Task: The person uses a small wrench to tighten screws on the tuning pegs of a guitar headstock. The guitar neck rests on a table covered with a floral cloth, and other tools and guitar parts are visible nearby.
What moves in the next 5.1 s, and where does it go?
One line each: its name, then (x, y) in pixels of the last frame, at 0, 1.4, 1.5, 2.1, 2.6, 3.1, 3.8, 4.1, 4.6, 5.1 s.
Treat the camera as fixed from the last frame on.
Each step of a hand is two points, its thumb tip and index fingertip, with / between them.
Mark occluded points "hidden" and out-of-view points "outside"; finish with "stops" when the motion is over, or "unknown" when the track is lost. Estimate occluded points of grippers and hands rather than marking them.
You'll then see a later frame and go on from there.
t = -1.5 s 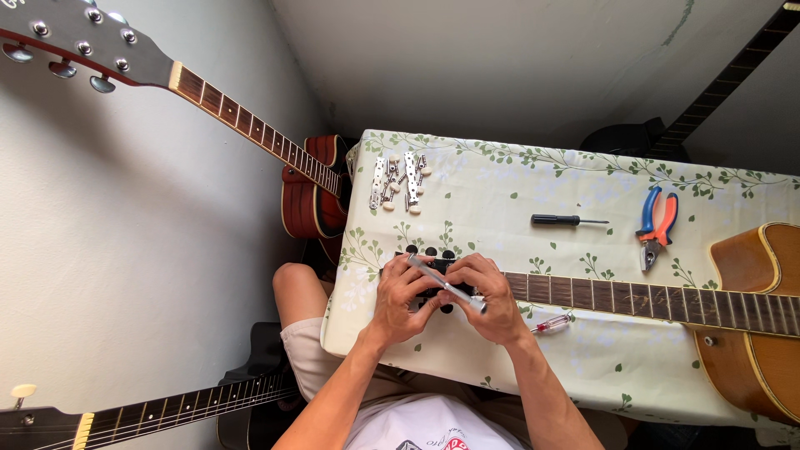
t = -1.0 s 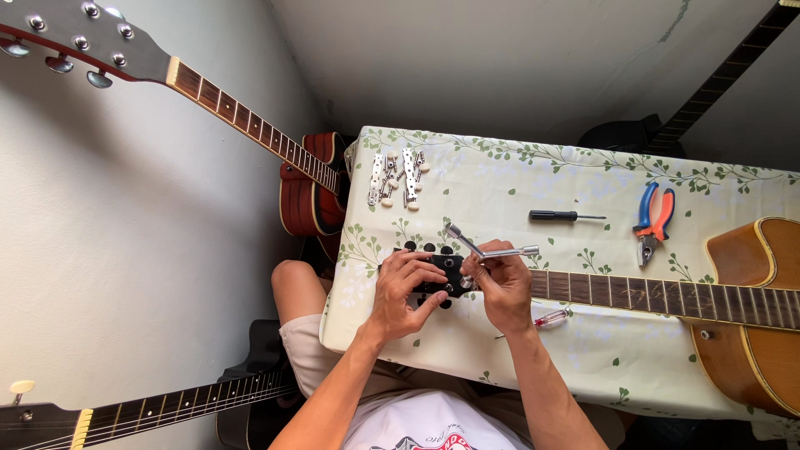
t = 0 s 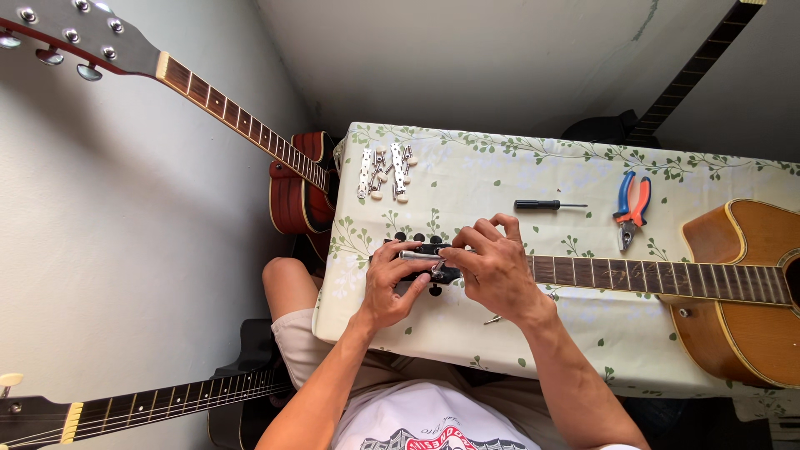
silver Y-shaped socket wrench: (445, 259) (439, 264) stops
right hand: (452, 251)/(445, 260) (445, 272)/(442, 252) (439, 275)/(431, 252) (431, 277)/(438, 273) (429, 276)/(429, 267) (428, 273)/(436, 270) stops

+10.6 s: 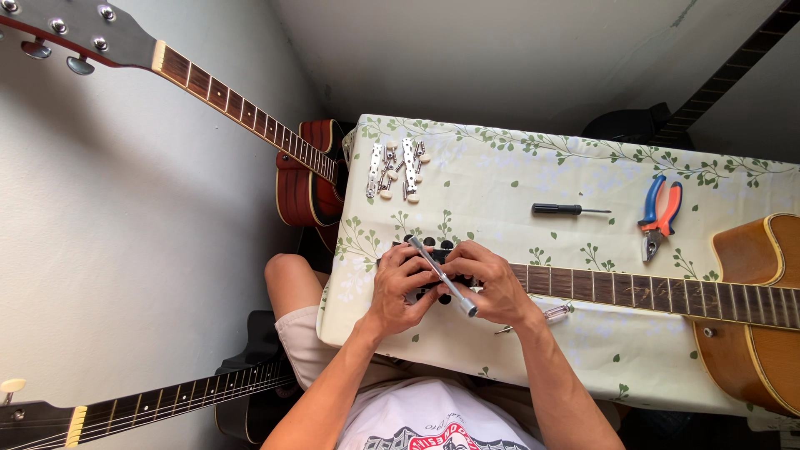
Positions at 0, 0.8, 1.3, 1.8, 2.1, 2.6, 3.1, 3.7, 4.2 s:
right hand: (439, 285)/(444, 281) (440, 284)/(438, 279) (439, 280)/(440, 280) (435, 281)/(437, 275) (452, 274)/(423, 271) (437, 272)/(431, 278) (428, 275)/(442, 280) (433, 272)/(445, 276) (445, 268)/(444, 277)

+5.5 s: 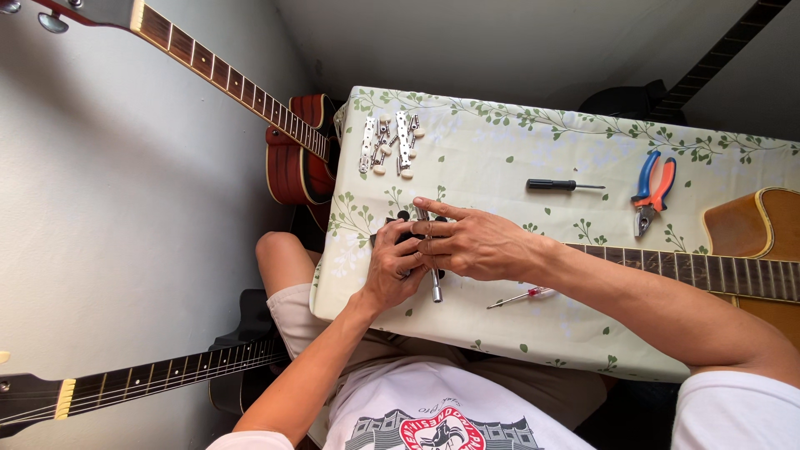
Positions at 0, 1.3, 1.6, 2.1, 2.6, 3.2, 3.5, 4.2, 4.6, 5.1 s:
silver Y-shaped socket wrench: (430, 250) (432, 253) (430, 254) (428, 252) (418, 238) (410, 253) (409, 254) (412, 255) (413, 246) (410, 245)
left hand: (436, 258)/(434, 263) (429, 259)/(428, 265) (428, 259)/(429, 266) (427, 255)/(432, 260) (399, 237)/(413, 232) (343, 248)/(407, 238) (339, 244)/(405, 236) (420, 259)/(410, 257) (425, 258)/(416, 257) (423, 257)/(416, 254)
right hand: (431, 257)/(422, 259) (425, 256)/(417, 253) (420, 253)/(417, 253) (426, 256)/(424, 253) (424, 226)/(427, 238) (411, 258)/(410, 251) (409, 256)/(409, 257) (412, 258)/(406, 255) (412, 255)/(418, 256) (414, 257)/(421, 254)

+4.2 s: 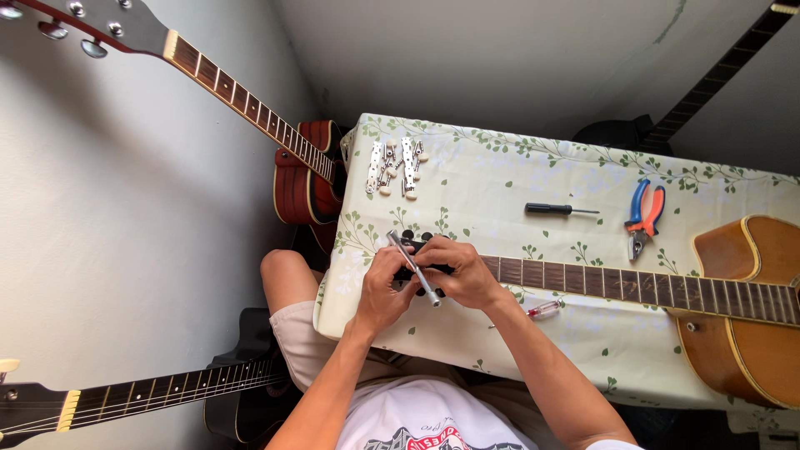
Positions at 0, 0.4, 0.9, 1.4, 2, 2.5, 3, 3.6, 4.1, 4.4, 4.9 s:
right hand: (416, 272)/(410, 268) (416, 269)/(422, 270) (418, 272)/(424, 268) (418, 271)/(421, 270) (413, 270)/(421, 268) (426, 270)/(427, 268) (415, 271)/(417, 269) (424, 265)/(427, 267) (424, 267)/(418, 266) stops

